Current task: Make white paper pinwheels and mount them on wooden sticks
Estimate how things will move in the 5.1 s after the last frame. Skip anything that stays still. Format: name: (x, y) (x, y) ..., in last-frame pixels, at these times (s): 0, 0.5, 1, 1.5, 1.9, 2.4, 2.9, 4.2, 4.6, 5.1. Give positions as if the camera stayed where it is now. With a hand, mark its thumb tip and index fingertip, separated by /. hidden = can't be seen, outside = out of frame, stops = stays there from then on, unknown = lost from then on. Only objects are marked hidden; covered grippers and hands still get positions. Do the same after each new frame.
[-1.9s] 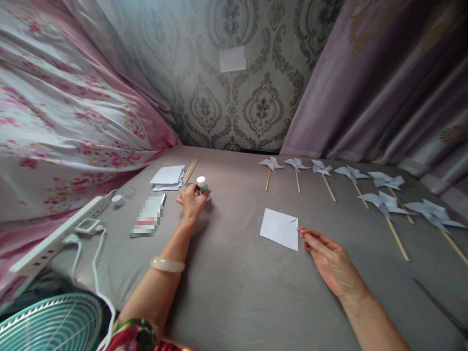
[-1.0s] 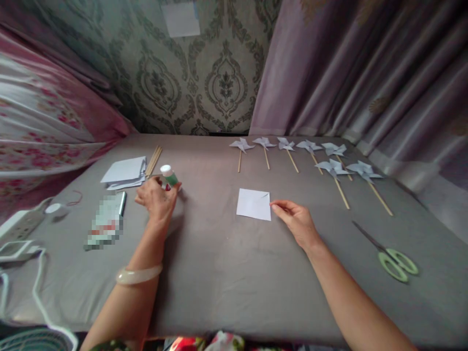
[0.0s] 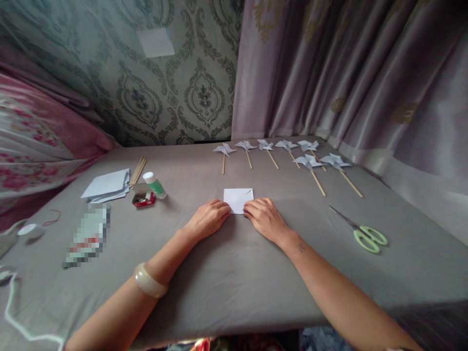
right hand: (244, 215)/(243, 216) (248, 210)/(244, 212) (236, 221)/(236, 221) (236, 219)/(236, 222) (237, 215)/(234, 219) (238, 215)/(238, 210) (238, 213)/(240, 202) stops

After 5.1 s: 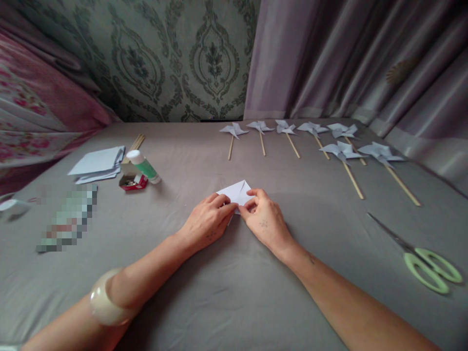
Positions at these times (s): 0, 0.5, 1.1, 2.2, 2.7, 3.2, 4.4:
left hand: (233, 213)/(239, 210) (233, 213)/(239, 209) (232, 214)/(237, 210) (251, 245)/(233, 247) (250, 243)/(234, 246) (241, 232)/(228, 234) (232, 206)/(234, 205)
right hand: (241, 207)/(245, 194) (242, 206)/(244, 194) (241, 207)/(243, 195) (247, 205)/(240, 204) (243, 209)/(236, 206) (256, 199)/(246, 198) (254, 198)/(253, 197)

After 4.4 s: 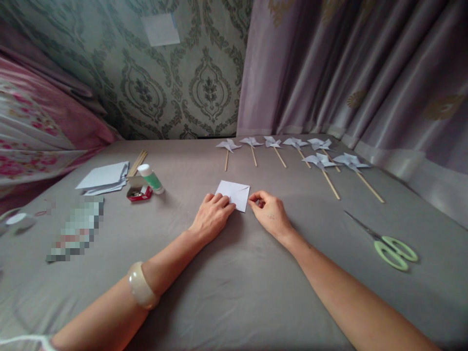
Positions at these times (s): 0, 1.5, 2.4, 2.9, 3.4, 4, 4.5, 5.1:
left hand: (231, 210)/(233, 210) (223, 208)/(222, 214) (226, 217)/(225, 218) (228, 218)/(226, 220) (231, 216)/(229, 218) (232, 216)/(230, 216) stops
right hand: (250, 202)/(248, 202) (234, 220)/(233, 222) (236, 212)/(234, 216) (236, 211)/(235, 210) stops

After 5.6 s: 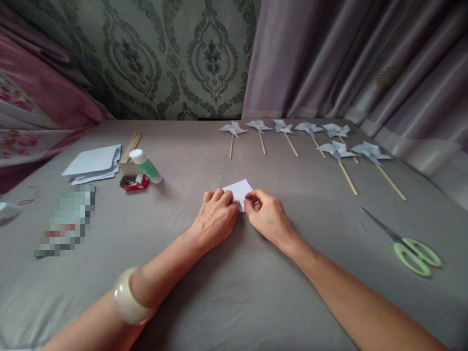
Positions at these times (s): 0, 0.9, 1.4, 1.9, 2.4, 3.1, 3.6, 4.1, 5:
right hand: (247, 202)/(244, 199) (246, 204)/(237, 202) (265, 187)/(261, 184) (263, 191)/(261, 188) (254, 201)/(244, 200) (240, 221)/(242, 222) (243, 211)/(240, 206) (242, 206)/(241, 201) (242, 204)/(242, 198)

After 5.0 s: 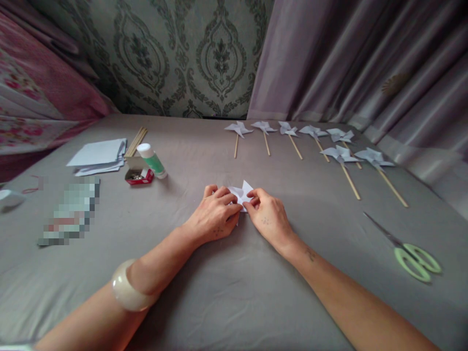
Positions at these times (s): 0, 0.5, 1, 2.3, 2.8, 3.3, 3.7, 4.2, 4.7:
white paper square (pinwheel head): (241, 197) (241, 196) (241, 195) (240, 197) (243, 198) (238, 202) (239, 202) (243, 202) (229, 198)
left hand: (238, 212)/(242, 212) (239, 213)/(244, 212) (239, 213)/(242, 213) (243, 216)/(235, 219) (242, 215)/(237, 215) (231, 199)/(226, 206) (238, 208)/(226, 212) (225, 200)/(223, 201) (215, 186)/(217, 185)
right hand: (246, 203)/(246, 197) (246, 202)/(245, 199) (245, 202)/(240, 203) (246, 206)/(240, 208) (253, 201)/(242, 198) (247, 204)/(238, 202) (250, 202)/(238, 199) (267, 193)/(258, 190) (249, 212)/(238, 204)

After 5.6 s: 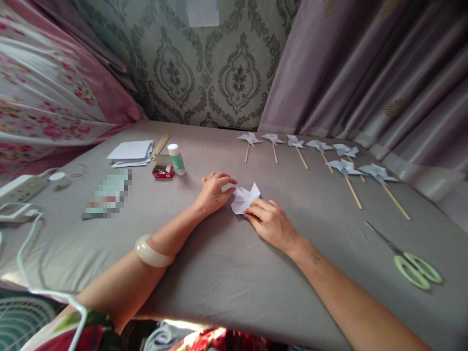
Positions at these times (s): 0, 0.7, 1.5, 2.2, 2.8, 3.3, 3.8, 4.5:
left hand: (234, 189)/(238, 186) (242, 206)/(243, 209) (243, 206)/(242, 210) (244, 207)/(247, 209) stops
right hand: (244, 215)/(244, 217) (248, 210)/(245, 213) (250, 207)/(249, 204) (250, 205)/(251, 203) (251, 206)/(251, 204) (251, 206)/(250, 204) (251, 205)/(245, 200) (253, 205)/(245, 201)

